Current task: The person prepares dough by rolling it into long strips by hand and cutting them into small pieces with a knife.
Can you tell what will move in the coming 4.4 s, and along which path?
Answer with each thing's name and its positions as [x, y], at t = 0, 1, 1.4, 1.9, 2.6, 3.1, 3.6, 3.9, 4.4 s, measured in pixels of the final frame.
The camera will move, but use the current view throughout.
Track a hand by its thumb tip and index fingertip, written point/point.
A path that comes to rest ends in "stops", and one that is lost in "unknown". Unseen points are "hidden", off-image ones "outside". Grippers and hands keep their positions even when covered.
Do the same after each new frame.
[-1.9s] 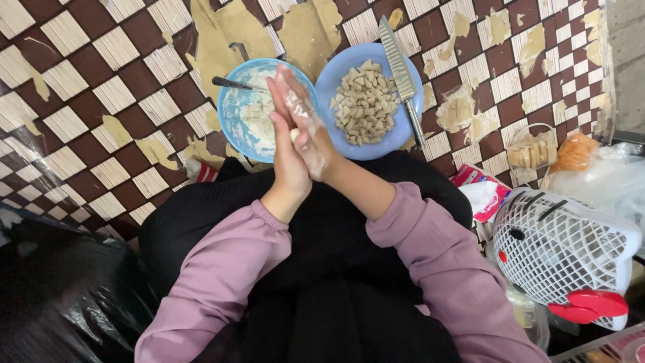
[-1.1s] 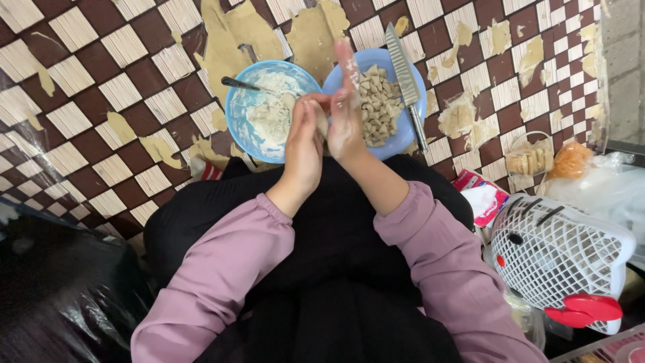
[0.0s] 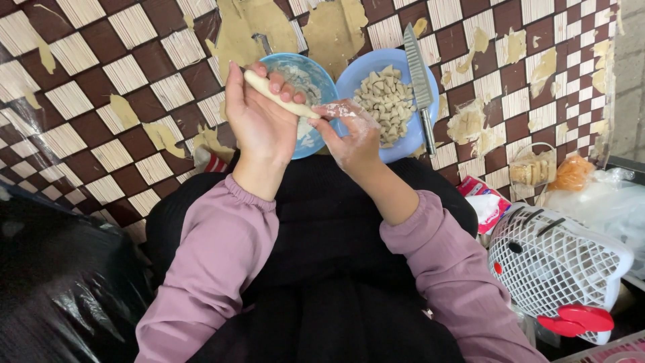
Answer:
piece of white dough: [281, 98] [282, 98] [291, 102] [284, 101] [281, 109] [314, 110] [326, 112] [321, 110] [323, 115]
left hand: [233, 63]/[260, 78] [239, 63]/[266, 78] [255, 69]/[280, 84] [246, 66]/[276, 82] [245, 66]/[279, 103] [309, 96]/[323, 83] [320, 89]/[337, 92] [322, 91]/[342, 81] [312, 78]/[341, 98]
right hand: [310, 118]/[317, 112] [305, 131]/[309, 114] [317, 120]/[320, 112] [310, 124]/[312, 118] [298, 133]/[324, 117] [308, 124]/[331, 85] [299, 122]/[314, 90] [329, 96]/[324, 86] [319, 114]/[328, 79]

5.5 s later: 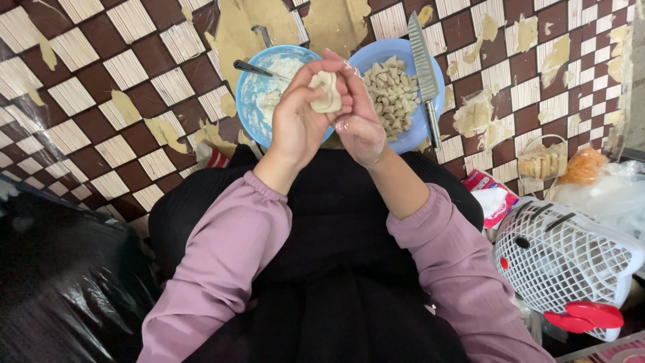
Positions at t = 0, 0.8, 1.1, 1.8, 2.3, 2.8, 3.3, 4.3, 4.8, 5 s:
piece of white dough: [324, 93] [315, 108] [348, 117] [321, 134] [347, 130] [309, 153] [334, 139] [309, 146] [316, 138] [308, 143]
left hand: [323, 93]/[339, 69] [306, 67]/[322, 57] [372, 112]/[377, 61] [276, 85]/[267, 40] [322, 111]/[350, 74] [278, 82]/[268, 38] [315, 111]/[357, 87] [283, 87]/[311, 47] [293, 96]/[322, 68] [297, 79]/[306, 56]
right hand: [338, 127]/[328, 57] [347, 99]/[336, 50] [392, 63]/[361, 39] [337, 116]/[315, 67] [373, 95]/[376, 40] [319, 199]/[315, 117] [351, 116]/[362, 64] [316, 149]/[318, 101] [318, 151]/[330, 83] [303, 184]/[313, 111]

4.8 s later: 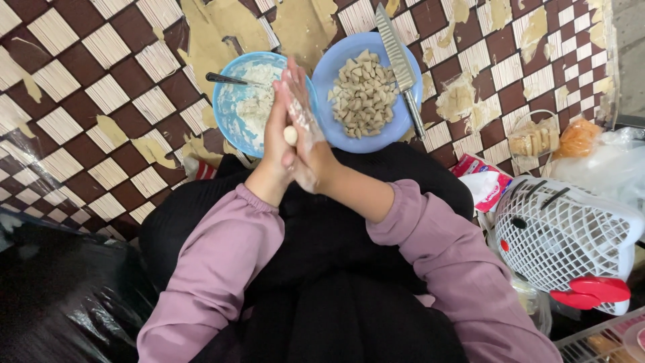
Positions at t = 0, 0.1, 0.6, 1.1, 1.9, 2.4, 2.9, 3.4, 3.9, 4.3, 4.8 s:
piece of white dough: [290, 135] [282, 141] [312, 111] [326, 118] [277, 150] [350, 125] [274, 146] [323, 114] [267, 73] [275, 94] [291, 86]
left hand: [266, 96]/[290, 64] [264, 78]/[274, 55] [282, 90]/[327, 67] [311, 103]/[333, 110] [216, 92]/[207, 32] [339, 159]/[337, 96] [232, 89]/[230, 29] [316, 119]/[339, 104] [211, 73]/[242, 53] [254, 72]/[275, 51] [274, 94]/[286, 54]
right hand: [289, 147]/[292, 78] [278, 182]/[281, 108] [315, 84]/[334, 24] [380, 47]/[360, 14] [285, 199]/[276, 121] [375, 72]/[355, 30] [288, 200]/[280, 122] [345, 82]/[357, 34] [296, 101]/[294, 75] [308, 91]/[304, 61] [294, 129]/[283, 70]

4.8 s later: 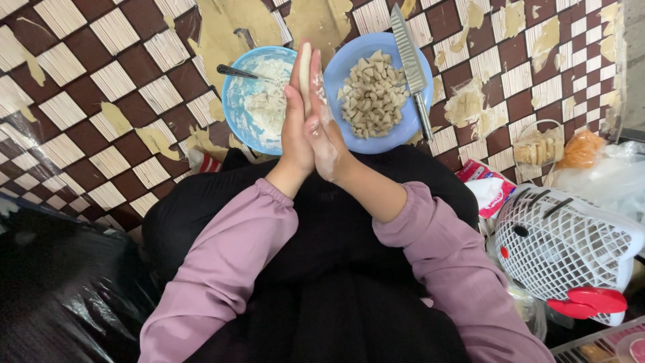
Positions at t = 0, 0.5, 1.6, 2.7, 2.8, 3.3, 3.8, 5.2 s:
piece of white dough: [305, 81] [292, 83] [304, 82] [303, 123] [304, 94] [310, 83] [298, 77] [333, 100]
steel kitchen knife: [412, 73] [412, 73] [412, 73] [412, 73] [412, 73] [412, 73] [412, 73] [428, 109]
left hand: [288, 88]/[301, 48] [269, 78]/[305, 46] [282, 63]/[311, 41] [271, 68]/[301, 42] [288, 77]/[328, 60] [296, 70]/[320, 60] [289, 61]/[312, 50] [332, 96]/[346, 83]
right hand: [308, 124]/[299, 65] [307, 121]/[288, 60] [387, 72]/[370, 31] [304, 132]/[297, 79] [319, 103]/[319, 54] [410, 43]/[396, 11] [389, 39]/[372, 16] [456, 148]/[456, 161]

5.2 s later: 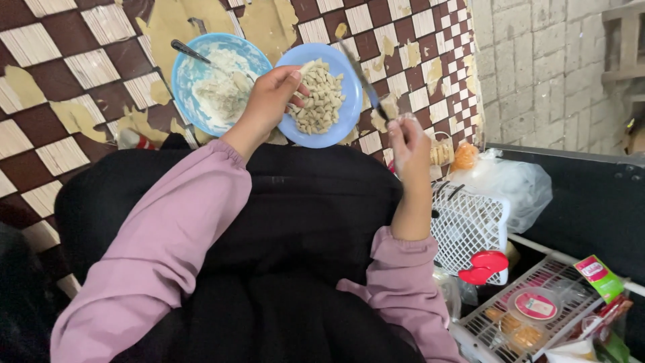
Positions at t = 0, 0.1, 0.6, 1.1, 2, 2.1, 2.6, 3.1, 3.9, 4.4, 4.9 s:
piece of white dough: [294, 79] [299, 76] [294, 81] [289, 99] [284, 90] [283, 88] [284, 101] [289, 107] [278, 99] [279, 96] [285, 100]
steel kitchen knife: [369, 91] [359, 102] [347, 109] [342, 109] [362, 98] [356, 98] [343, 105] [343, 103] [354, 104] [343, 109] [333, 101]
right hand: [392, 120]/[391, 134] [382, 129]/[383, 133] [368, 136]/[374, 140] [368, 135]/[371, 144] [379, 125]/[383, 132] [377, 127]/[381, 135] [367, 132]/[371, 139] [367, 129]/[371, 136] [372, 127]/[378, 139] [364, 130]/[369, 134] [359, 130]/[364, 132]

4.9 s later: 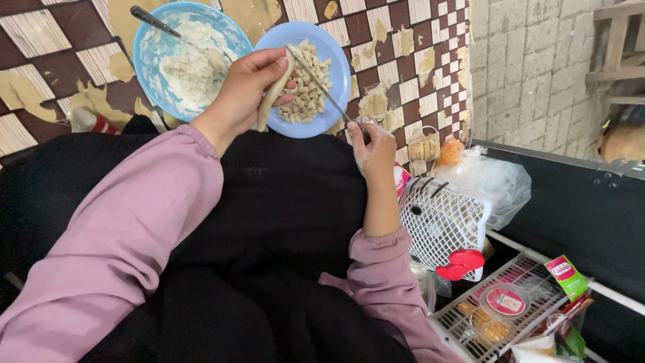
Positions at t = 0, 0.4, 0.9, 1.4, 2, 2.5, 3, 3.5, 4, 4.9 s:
steel kitchen knife: [326, 93] [338, 99] [334, 95] [331, 95] [338, 98] [327, 94] [327, 95] [343, 94] [327, 93] [338, 93]
left hand: [286, 63]/[293, 52] [280, 64]/[282, 55] [279, 59]/[281, 47] [286, 63]/[294, 54] [283, 71]/[279, 59] [282, 61]/[288, 56] [289, 71]/[293, 59] [286, 68]/[289, 62] [285, 63]/[293, 57] [281, 63]/[284, 55]

